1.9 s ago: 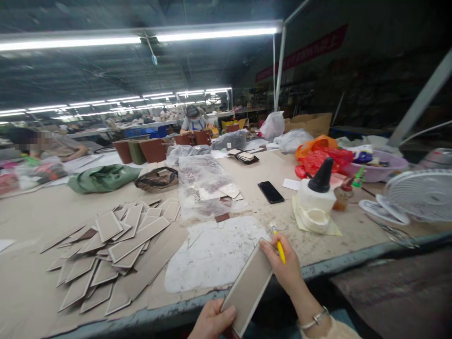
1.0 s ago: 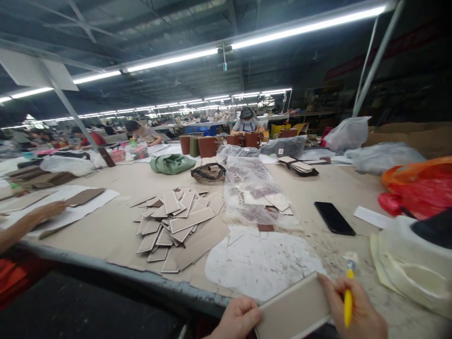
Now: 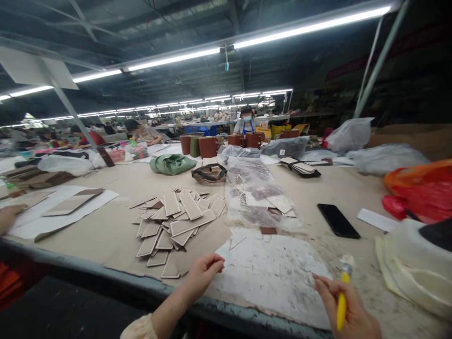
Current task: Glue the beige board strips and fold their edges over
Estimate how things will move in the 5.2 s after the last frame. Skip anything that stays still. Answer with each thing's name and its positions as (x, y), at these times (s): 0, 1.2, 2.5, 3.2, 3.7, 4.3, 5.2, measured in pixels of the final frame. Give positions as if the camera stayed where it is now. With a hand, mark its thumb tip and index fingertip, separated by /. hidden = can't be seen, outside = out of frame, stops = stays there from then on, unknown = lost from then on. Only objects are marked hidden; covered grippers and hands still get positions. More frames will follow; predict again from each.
yellow-handled glue brush: (343, 301) (329, 289) (354, 300) (301, 278) (278, 275) (309, 281) (312, 286)
cream backing strip: hidden (283, 200) (277, 264) (278, 280) stops
right hand: (317, 286)/(327, 294) (316, 281)/(314, 283) (338, 289)/(329, 274) (296, 267)/(294, 276) (275, 265)/(272, 275) (300, 270)/(299, 280) (305, 275)/(304, 288)

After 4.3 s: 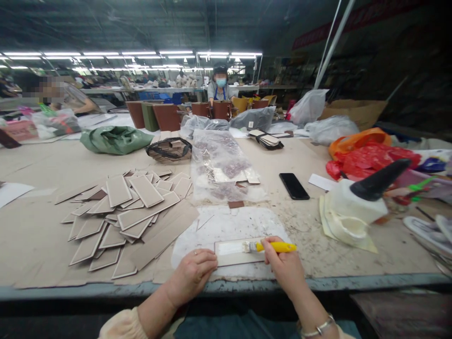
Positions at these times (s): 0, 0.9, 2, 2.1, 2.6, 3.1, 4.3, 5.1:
yellow-handled glue brush: (270, 247) (273, 253) (288, 252) (294, 251) (288, 249) (308, 250) (295, 261) (297, 250)
left hand: (214, 267)/(221, 267) (213, 267)/(220, 269) (215, 266)/(220, 268) (215, 266)/(220, 268) (214, 267)/(217, 272) (175, 251)/(175, 237) (217, 271)/(220, 249) (209, 275)/(217, 272)
right hand: (264, 240)/(263, 247) (267, 245)/(266, 254) (281, 244)/(281, 253) (287, 244)/(286, 251) (288, 243)/(286, 250) (295, 244)/(294, 242) (275, 253)/(279, 260) (278, 249)/(288, 250)

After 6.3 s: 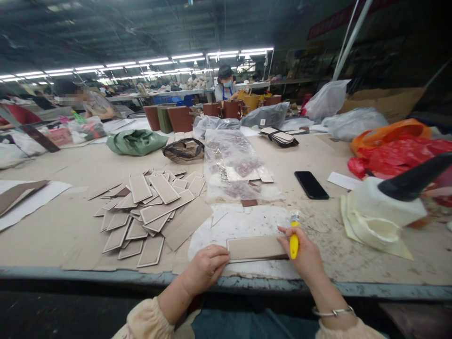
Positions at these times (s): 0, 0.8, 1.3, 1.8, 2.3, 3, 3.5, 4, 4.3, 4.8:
yellow-handled glue brush: (294, 239) (293, 239) (293, 239) (292, 239) (291, 240) (290, 241) (289, 241) (243, 265) (257, 259) (282, 253)
right hand: (280, 237)/(287, 238) (280, 237)/(286, 239) (280, 237)/(287, 239) (280, 237)/(285, 239) (280, 238)/(283, 239) (280, 240)/(281, 239) (281, 239)/(279, 236) (233, 280)/(236, 268) (247, 274)/(250, 261) (270, 257)/(272, 248)

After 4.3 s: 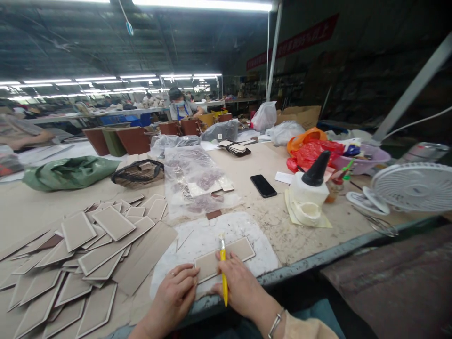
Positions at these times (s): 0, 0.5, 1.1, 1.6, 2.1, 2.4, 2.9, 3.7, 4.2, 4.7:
yellow-handled glue brush: (224, 270) (246, 256) (259, 243) (264, 248) (264, 250) (263, 254) (252, 257) (260, 251) (267, 246) (267, 245)
cream backing strip: (225, 259) (225, 259) (224, 261) (228, 273) (233, 285) (232, 285) (215, 282) (89, 214) stops
beige board strip: (225, 259) (225, 259) (224, 262) (228, 273) (233, 285) (232, 285) (215, 282) (89, 214) stops
left hand: (194, 284)/(198, 287) (192, 281)/(197, 283) (209, 273)/(203, 271) (214, 286)/(212, 297) (212, 295)/(210, 308) (202, 298)/(202, 310) (180, 298)/(181, 314) (213, 235)/(210, 230) (223, 210)/(214, 207) (219, 196)/(216, 198)
right hand: (216, 291)/(217, 276) (237, 264)/(237, 254) (249, 247)/(250, 243) (252, 245)/(258, 249) (250, 251)/(256, 251) (250, 255)/(255, 254) (239, 258)/(245, 264) (249, 248)/(250, 250) (259, 246)/(255, 240) (257, 243)/(255, 239)

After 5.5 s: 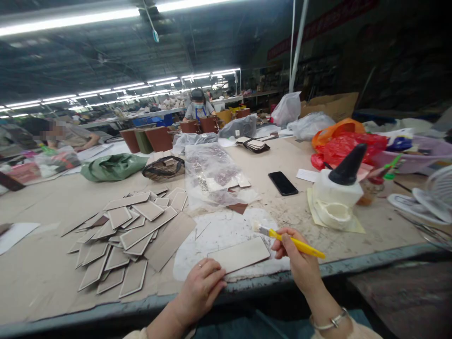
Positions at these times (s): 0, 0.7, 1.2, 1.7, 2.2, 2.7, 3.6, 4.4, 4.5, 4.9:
yellow-handled glue brush: (290, 242) (239, 253) (238, 253) (261, 249) (281, 246) (249, 255) (270, 251) (280, 244) (283, 245) (274, 257)
left hand: (222, 280)/(229, 276) (206, 280)/(217, 278) (207, 279)/(217, 277) (210, 278)/(217, 278) stops
right hand: (284, 235)/(279, 235) (231, 246)/(232, 256) (231, 248)/(234, 256) (254, 244)/(255, 251) (273, 240)/(276, 247) (241, 250)/(242, 258) (260, 246)/(262, 254) (272, 238)/(274, 246) (273, 239)/(276, 246) (266, 254)/(265, 247)

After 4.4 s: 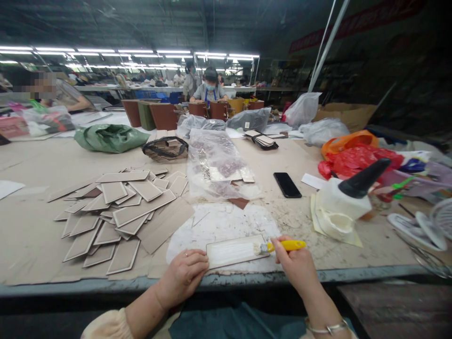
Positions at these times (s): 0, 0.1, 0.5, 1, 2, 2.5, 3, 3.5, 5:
yellow-handled glue brush: (280, 246) (283, 246) (275, 258) (230, 283) (273, 257) (238, 264) (238, 258) (246, 256) (280, 249)
left hand: (205, 268)/(212, 269) (205, 268)/(212, 269) (205, 269)/(212, 271) (205, 268)/(212, 270) (205, 268)/(212, 270) (204, 270)/(212, 272) (204, 270)/(212, 271) (204, 271)/(212, 271) (151, 238)/(149, 241)
right hand: (274, 239)/(274, 247) (275, 239)/(275, 247) (267, 253)/(266, 246) (223, 280)/(217, 279) (262, 253)/(261, 247) (233, 260)/(228, 261) (234, 252)/(231, 258) (237, 250)/(236, 259) (270, 246)/(268, 236)

